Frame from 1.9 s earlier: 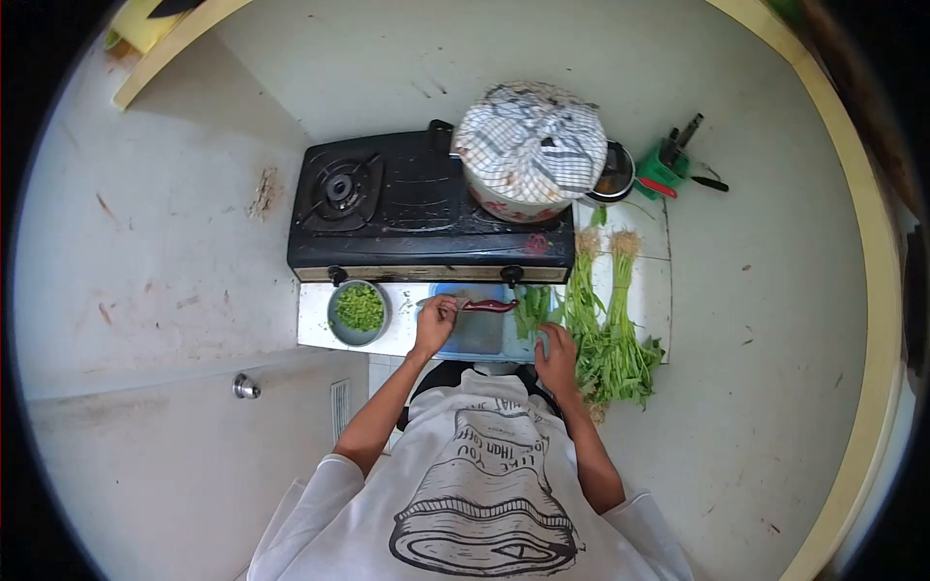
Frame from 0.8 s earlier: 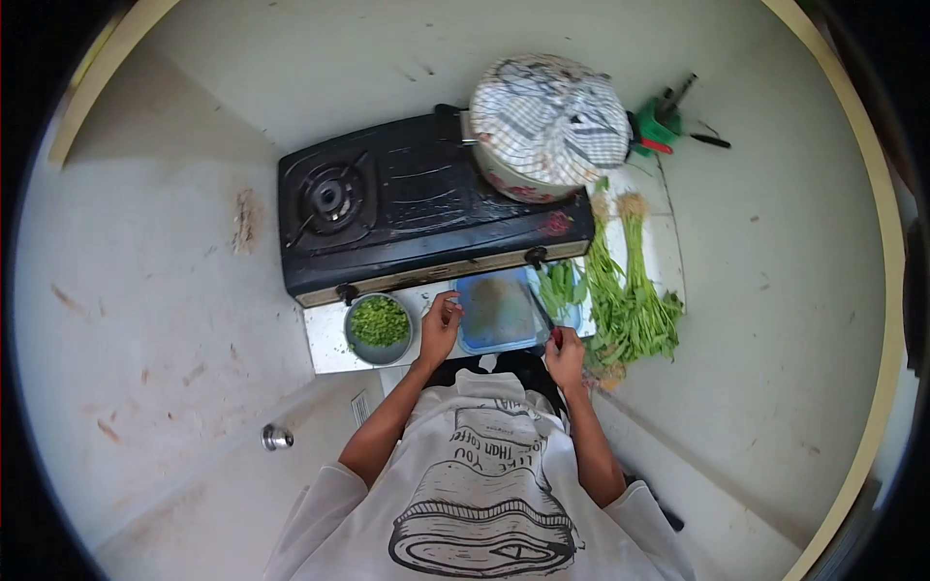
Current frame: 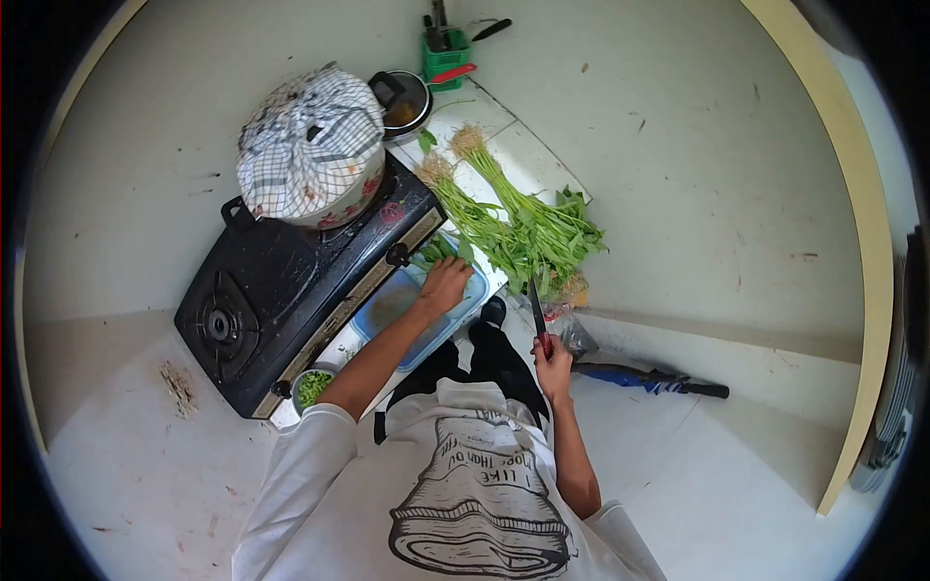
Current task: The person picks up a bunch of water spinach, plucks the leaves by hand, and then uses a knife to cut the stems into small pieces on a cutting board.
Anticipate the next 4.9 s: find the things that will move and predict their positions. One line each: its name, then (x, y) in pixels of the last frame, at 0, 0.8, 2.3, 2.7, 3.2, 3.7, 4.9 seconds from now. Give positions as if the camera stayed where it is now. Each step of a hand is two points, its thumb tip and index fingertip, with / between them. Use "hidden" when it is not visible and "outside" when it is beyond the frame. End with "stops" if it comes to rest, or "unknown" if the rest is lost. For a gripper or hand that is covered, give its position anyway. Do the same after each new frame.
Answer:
red-handled kitchen knife: (539, 318) (542, 315) (475, 255) (501, 248) (542, 241) (485, 241) (451, 285)
small bunch of water spinach sprigs: (440, 253) (438, 249) (447, 322) (445, 301) (486, 271) (456, 292) (398, 324)
left hand: (459, 283)/(468, 274) (459, 277)/(465, 274) (452, 295)/(462, 294) (438, 276)/(446, 276) (423, 248)/(431, 247) (462, 276)/(459, 263) (400, 324)/(398, 318)
right hand: (538, 340)/(538, 344) (541, 334)/(543, 335) (464, 284)/(467, 286) (481, 274)/(482, 269) (516, 256)/(517, 251) (470, 269)/(473, 259) (460, 302)/(466, 307)

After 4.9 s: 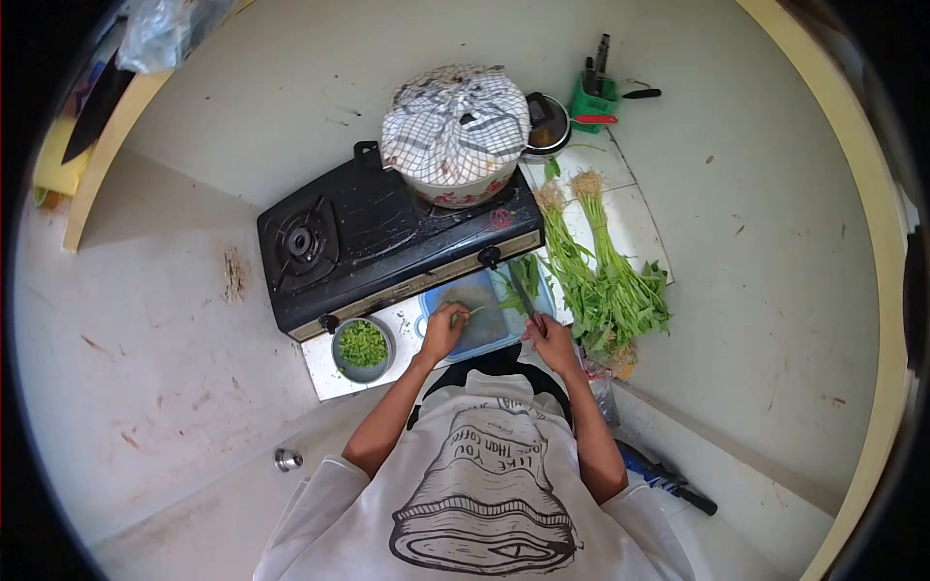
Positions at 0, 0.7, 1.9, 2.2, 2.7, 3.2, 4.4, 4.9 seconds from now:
red-handled kitchen knife: (526, 302) (479, 323) (478, 327) (472, 330) (466, 329) (460, 330) (464, 330) (455, 331)
small bunch of water spinach sprigs: (464, 315) (456, 320) (454, 320) (451, 320) (447, 323) (442, 327) stops
left hand: (466, 317)/(466, 310) (457, 325)/(458, 320) (452, 325)/(451, 321) (450, 327)/(450, 320) (445, 330)/(444, 324) (443, 334)/(444, 329) stops
right hand: (528, 321)/(530, 328) (492, 341)/(505, 338) (492, 349)/(505, 343) (481, 349)/(494, 343) (477, 351)/(488, 344) (468, 350)/(481, 345) (479, 352)/(491, 344) (470, 349)/(481, 343)

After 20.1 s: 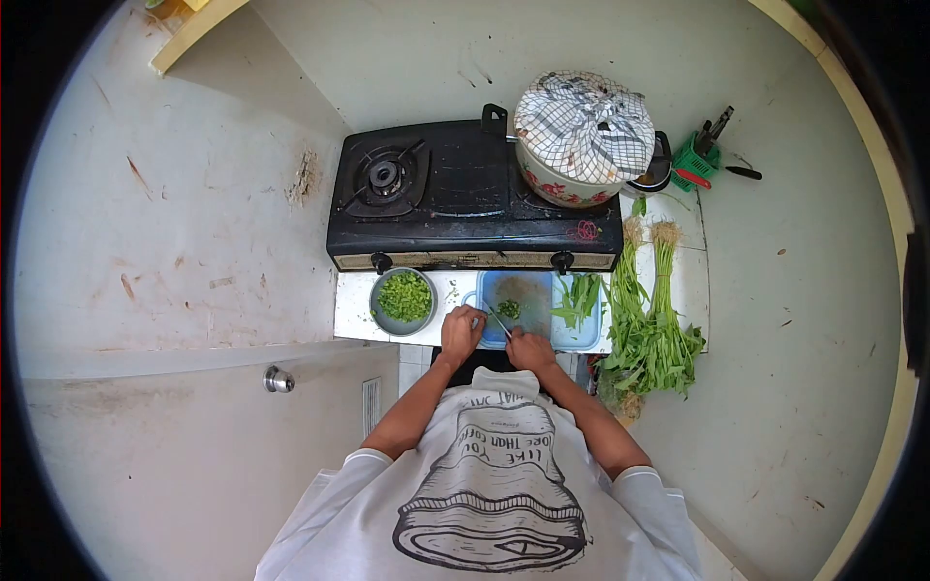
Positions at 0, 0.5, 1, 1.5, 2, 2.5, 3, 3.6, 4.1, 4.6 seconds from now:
red-handled kitchen knife: (498, 321) (498, 327) (497, 328) (500, 315) (499, 326) (500, 323) (501, 330) (500, 329) (502, 309) (524, 328)
left hand: (482, 320)/(483, 318) (481, 320)/(481, 319) (484, 317)/(474, 315) (484, 318)/(475, 316) (486, 319)/(475, 319) (486, 321)/(475, 320) (486, 321)/(475, 321) (484, 321)/(474, 321) (480, 318)/(481, 300) (500, 309)/(512, 284)
right hand: (508, 342)/(519, 338) (507, 346)/(517, 342) (506, 346)/(517, 342) (505, 339)/(517, 334) (504, 344)/(517, 340) (509, 344)/(521, 341) (511, 348)/(521, 346) (510, 346)/(520, 342) (507, 332)/(521, 332) (526, 350)/(539, 350)

